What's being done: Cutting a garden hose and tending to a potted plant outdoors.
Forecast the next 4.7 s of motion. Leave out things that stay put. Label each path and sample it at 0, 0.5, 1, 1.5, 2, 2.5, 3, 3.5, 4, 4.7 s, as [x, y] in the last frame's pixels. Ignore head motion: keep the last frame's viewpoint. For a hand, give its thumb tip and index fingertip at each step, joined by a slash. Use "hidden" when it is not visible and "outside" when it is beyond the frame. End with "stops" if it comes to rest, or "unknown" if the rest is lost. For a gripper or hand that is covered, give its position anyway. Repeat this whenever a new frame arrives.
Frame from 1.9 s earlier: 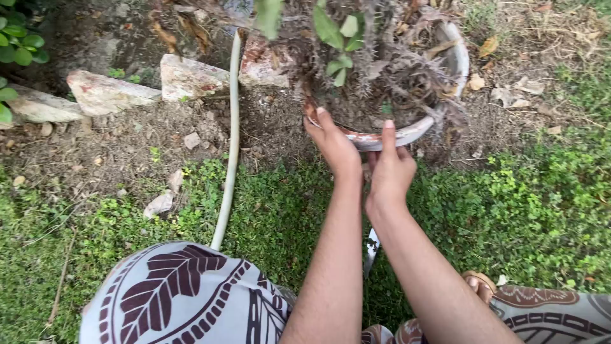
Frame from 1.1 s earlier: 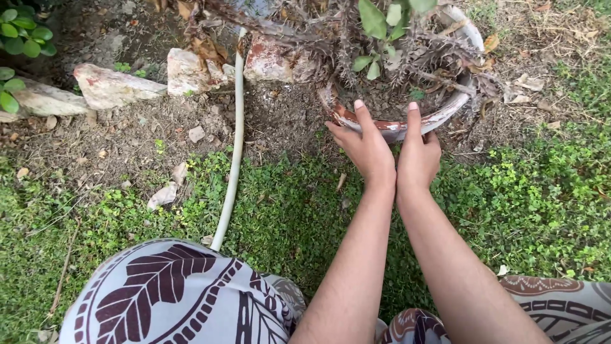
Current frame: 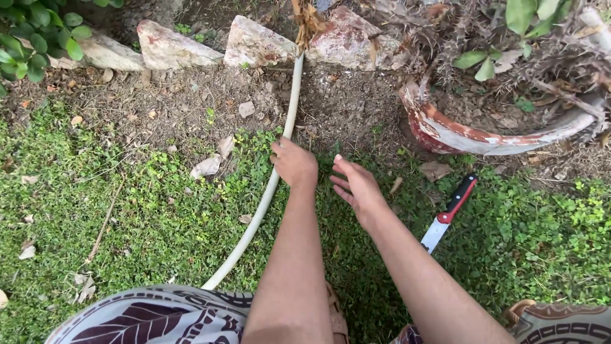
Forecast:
white garden hose: [270, 189] [274, 187] [307, 206] [339, 215] [337, 206] [380, 218] [404, 239] [434, 240] [474, 248] [564, 284]
left hand: [299, 153]/[282, 143] [296, 160]/[280, 151] [312, 200]/[312, 187] [333, 171]/[330, 173] [349, 159]/[339, 144] [333, 155]/[335, 173] [361, 121]/[363, 119] [380, 132]/[378, 135] [430, 149]/[424, 151] [363, 141]/[366, 143]
right hand: [339, 158]/[338, 162] [341, 162]/[341, 155] [340, 165]/[338, 163] [339, 196]/[331, 195] [363, 161]/[355, 163] [364, 166]/[361, 164] [388, 183]/[385, 183] [398, 199]/[402, 189] [431, 150]/[422, 162] [482, 178]/[472, 179]

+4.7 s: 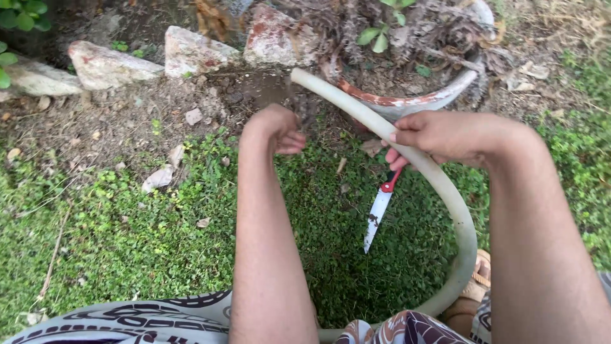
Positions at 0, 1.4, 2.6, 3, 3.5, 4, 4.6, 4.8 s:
white garden hose: [458, 210] [475, 214] [446, 203] [448, 208] [447, 230] [448, 221] [449, 212] [449, 238]
left hand: [293, 123]/[298, 126] [402, 53]/[405, 45] [451, 48]/[457, 38] [448, 43]/[462, 33] [427, 55]/[430, 49] [461, 63]/[458, 57] [474, 59]/[463, 44] [435, 40]/[438, 37]
right hand: [388, 134]/[386, 139] [449, 166]/[462, 162] [452, 70]/[469, 62] [449, 69]/[470, 55] [421, 61]/[425, 60] [446, 59]/[443, 74] [450, 54]/[446, 69] [447, 44]/[445, 65]

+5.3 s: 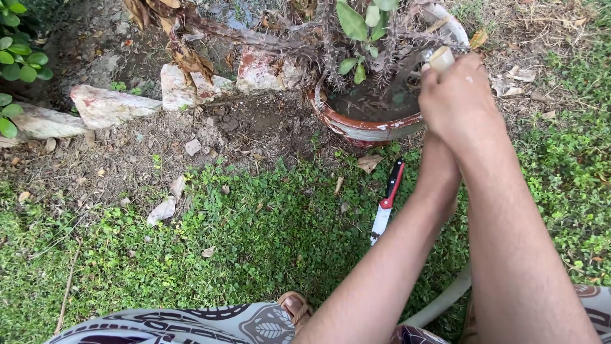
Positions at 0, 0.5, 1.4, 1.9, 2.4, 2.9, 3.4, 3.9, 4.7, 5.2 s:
white garden hose: [449, 296] [422, 77] [426, 77] [427, 77] [432, 78] [469, 206] [471, 210] [444, 78] [440, 79] [469, 320]
left hand: [463, 114]/[471, 108] [446, 113]/[464, 112] [430, 108]/[466, 122] [419, 107]/[468, 122] [422, 106]/[468, 124] [426, 95]/[470, 120] [422, 90]/[464, 120] [446, 97]/[470, 126] [445, 98]/[467, 128] [445, 99]/[466, 134]
right hand: [431, 71]/[469, 68] [409, 75]/[416, 101] [416, 78]/[425, 102] [419, 79]/[431, 102] [424, 79]/[448, 76] [434, 65]/[444, 64] [420, 58]/[427, 58] [448, 56]/[436, 87] [444, 54]/[434, 78] [447, 54]/[439, 79]

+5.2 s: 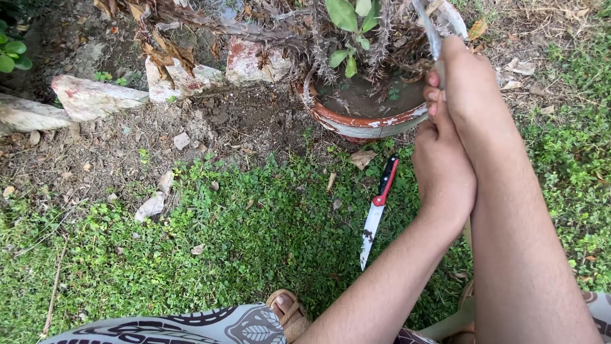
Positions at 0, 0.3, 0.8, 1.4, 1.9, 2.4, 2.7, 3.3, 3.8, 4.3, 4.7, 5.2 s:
white garden hose: [458, 323] [458, 330] [448, 317] [446, 313] [445, 311] [447, 313] [451, 309] [440, 72] [462, 322] [459, 324] [450, 326] [429, 82]
left hand: [439, 94]/[461, 130] [443, 101]/[473, 137] [426, 102]/[446, 116] [423, 104]/[440, 112] [427, 100]/[441, 113] [427, 103]/[443, 115] [431, 102]/[448, 118] [444, 111]/[476, 133] [472, 118]/[501, 152] [455, 117]/[492, 143] [458, 121]/[491, 145] [439, 109]/[472, 132]
right hand: [444, 45]/[434, 71] [459, 48]/[442, 77] [417, 58]/[418, 88] [410, 55]/[412, 93] [425, 46]/[418, 86] [433, 49]/[422, 86] [439, 50]/[425, 87] [452, 60]/[439, 103] [478, 66]/[469, 111] [464, 67]/[454, 111] [461, 79]/[455, 124] [436, 70]/[426, 104]

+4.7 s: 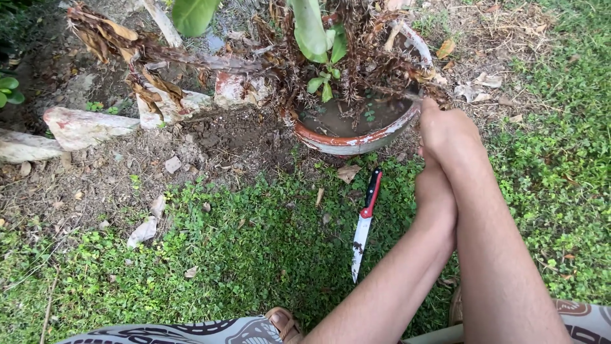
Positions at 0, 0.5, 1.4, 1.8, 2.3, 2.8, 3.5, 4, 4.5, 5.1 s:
white garden hose: [439, 335] [401, 103] [385, 101] [379, 102] [374, 108] stops
left hand: [430, 138]/[462, 158] [412, 127]/[444, 146] [382, 116]/[426, 126] [377, 117]/[422, 127] [382, 119]/[417, 127] [375, 124]/[415, 125] [375, 121]/[414, 124] [377, 124]/[412, 123] stops
right hand: [430, 99]/[430, 139] [406, 91]/[401, 122] [398, 90]/[382, 103] [388, 97]/[379, 101] [381, 102]/[374, 99] [377, 103]/[372, 102] [375, 104]/[372, 101] [375, 105]/[373, 103] [372, 105]/[371, 103] [371, 108]/[370, 108]

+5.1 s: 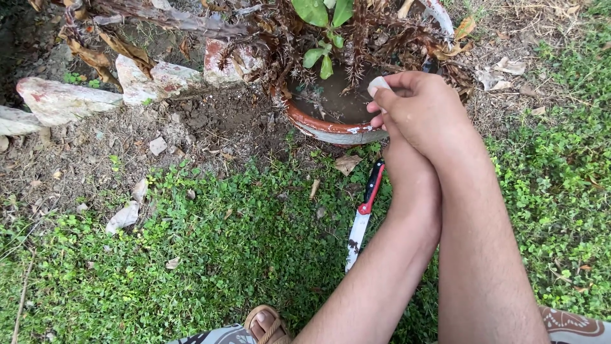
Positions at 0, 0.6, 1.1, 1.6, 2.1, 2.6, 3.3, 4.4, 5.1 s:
white garden hose: [378, 88] [385, 88] [391, 86] [393, 88] [397, 102] [394, 101] [389, 100] stops
left hand: [388, 109]/[428, 113] [399, 108]/[434, 107] [397, 100]/[443, 106] [398, 104]/[443, 108] [399, 103]/[453, 123] [401, 106]/[449, 119] [397, 106]/[448, 122] stops
right hand: [377, 90]/[376, 90] [382, 95]/[378, 75] [384, 95]/[371, 64] [387, 103]/[381, 51] [390, 80]/[386, 82] [388, 80]/[386, 86] [386, 83]/[385, 93] stops

